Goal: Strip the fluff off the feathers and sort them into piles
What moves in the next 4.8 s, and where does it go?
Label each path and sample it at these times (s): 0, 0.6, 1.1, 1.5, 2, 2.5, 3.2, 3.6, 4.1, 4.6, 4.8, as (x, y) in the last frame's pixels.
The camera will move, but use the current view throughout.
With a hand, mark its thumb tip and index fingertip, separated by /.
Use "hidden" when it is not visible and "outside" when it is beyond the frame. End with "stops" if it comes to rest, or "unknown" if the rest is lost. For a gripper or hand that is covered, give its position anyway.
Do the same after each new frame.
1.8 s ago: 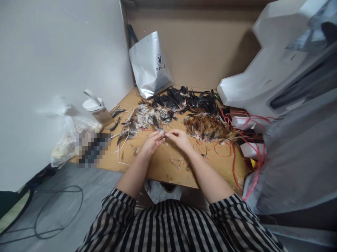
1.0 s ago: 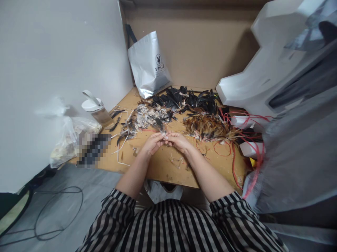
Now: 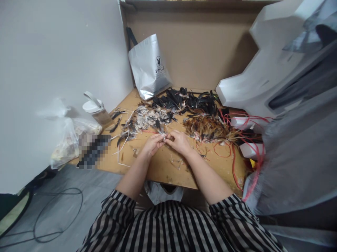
bunch of dark and brown feathers: (160, 128) (160, 128) (162, 129) (155, 125) (143, 120) (145, 124) (156, 127) (158, 127) (159, 126) (142, 123) (143, 123)
left hand: (164, 136)/(167, 136) (166, 137)/(167, 137) (168, 139)/(169, 140) (161, 133)/(162, 134) (148, 126)/(148, 125) (153, 131)/(154, 130) (162, 135)/(163, 136) (163, 137)/(164, 138) (162, 136)/(162, 138) (151, 130)/(150, 131) (152, 131)/(151, 131)
right hand: (166, 139)/(169, 139) (167, 139)/(170, 140) (168, 135)/(169, 137) (172, 131)/(171, 131) (170, 137)/(170, 138) (166, 142)/(167, 144) (167, 131)/(167, 133) (167, 131)/(168, 133) (168, 130)/(168, 131) (170, 132)/(170, 134) (169, 132)/(169, 134)

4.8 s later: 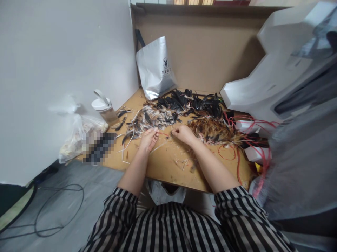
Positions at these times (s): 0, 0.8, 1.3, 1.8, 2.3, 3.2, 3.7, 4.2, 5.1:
bunch of dark and brown feathers: (150, 122) (145, 121) (142, 121) (143, 121) (155, 123) (154, 122) (161, 124) (163, 126) (165, 127)
small clump of grey-brown feathers: hidden hidden hidden (162, 126) (174, 138) stops
left hand: (157, 130)/(157, 131) (151, 128)/(150, 128) (151, 128)/(150, 128) (152, 128)/(151, 129) (160, 132)/(161, 133) (161, 132)/(161, 133) (165, 135)/(166, 135) (167, 135)/(167, 136) (168, 137)/(168, 138)
right hand: (174, 133)/(174, 135) (157, 146)/(157, 148) (165, 130)/(167, 131) (166, 130)/(168, 130) (177, 135)/(181, 142) (176, 144)/(175, 145) (175, 136)/(174, 138) (172, 136)/(171, 137) (171, 136)/(172, 137)

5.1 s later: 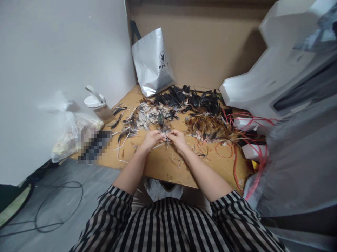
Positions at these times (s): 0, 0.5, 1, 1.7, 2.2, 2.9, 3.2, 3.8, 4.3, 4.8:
bunch of dark and brown feathers: (162, 125) (162, 125) (162, 125) (156, 125) (163, 126) (163, 125) (164, 125) (154, 123) (162, 126) (159, 126)
right hand: (167, 134)/(168, 135) (167, 133)/(169, 135) (167, 133)/(169, 136) (166, 136)/(167, 136) (168, 133)/(169, 134) (168, 133)/(170, 135) (168, 133)/(169, 135) (169, 144)/(170, 145) (176, 129)/(176, 132) (172, 130)/(172, 129)

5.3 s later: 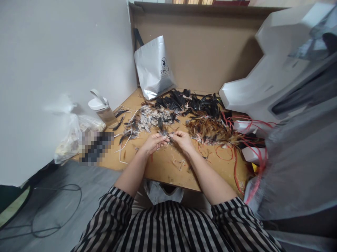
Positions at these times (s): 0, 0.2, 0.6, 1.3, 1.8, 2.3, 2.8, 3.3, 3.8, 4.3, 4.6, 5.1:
bunch of dark and brown feathers: (162, 128) (164, 128) (166, 129) (155, 125) (160, 126) (166, 129) (170, 130) (153, 125) (152, 124) (157, 125) (162, 128) (152, 124)
small grey-brown feather: hidden hidden hidden hidden hidden hidden hidden hidden hidden (171, 137) (165, 132) (168, 137)
left hand: (166, 138)/(167, 139) (167, 139)/(168, 141) (168, 140)/(168, 142) (163, 134)/(163, 135) (165, 135)/(166, 136) (169, 140)/(168, 142) (170, 142)/(169, 145) (160, 132)/(160, 134) (160, 132)/(160, 133) (163, 135)/(164, 136) (166, 137)/(167, 138) (160, 133)/(160, 134)
right hand: (171, 135)/(173, 138) (170, 135)/(173, 138) (169, 135)/(171, 138) (174, 142)/(174, 143) (174, 144)/(175, 145) (175, 139)/(175, 140) (175, 138)/(174, 139) (174, 142)/(174, 142) (170, 143)/(171, 145) (174, 134)/(173, 135) (168, 135)/(168, 135) (172, 138)/(171, 139)

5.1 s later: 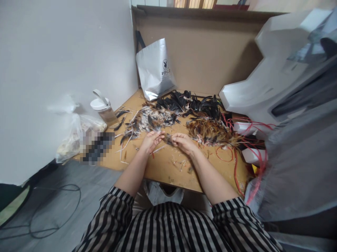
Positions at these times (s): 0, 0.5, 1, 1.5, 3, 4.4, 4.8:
bunch of dark and brown feathers: (153, 125) (160, 127) (156, 127) (158, 128) (164, 127) (154, 127) (153, 126)
left hand: (161, 133)/(161, 134) (166, 138)/(167, 137) (162, 134)/(163, 134) (164, 136)/(165, 136) (168, 139)/(168, 141) (161, 133)/(162, 134) (160, 133)/(160, 132)
right hand: (173, 139)/(172, 140) (173, 145)/(173, 145) (167, 140)/(168, 136) (168, 139)/(167, 136) (171, 135)/(171, 135) (178, 136)/(178, 138) (177, 133)/(177, 135)

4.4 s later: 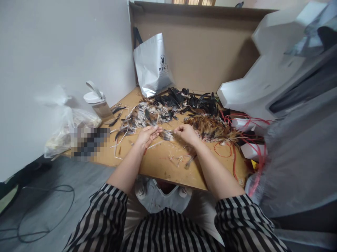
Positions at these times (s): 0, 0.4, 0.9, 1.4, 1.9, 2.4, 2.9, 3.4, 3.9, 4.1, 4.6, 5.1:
bunch of dark and brown feathers: (150, 121) (149, 120) (150, 120) (155, 121) (156, 121) (158, 121) (155, 120) (155, 120) (155, 120) (155, 120) (158, 123) (153, 120)
small brown feather with pale fluff: hidden hidden hidden hidden hidden hidden hidden (169, 133) (172, 127) (170, 126) (164, 126) (164, 126)
right hand: (175, 131)/(175, 133) (174, 128)/(174, 130) (172, 130)/(173, 131) (165, 126)/(165, 126) (163, 127)/(163, 127) (164, 127)/(165, 128) (170, 128)/(169, 129) (172, 134)/(172, 134) (172, 130)/(172, 129) (171, 128)/(172, 128) (165, 126)/(168, 128) (166, 125)/(168, 128)

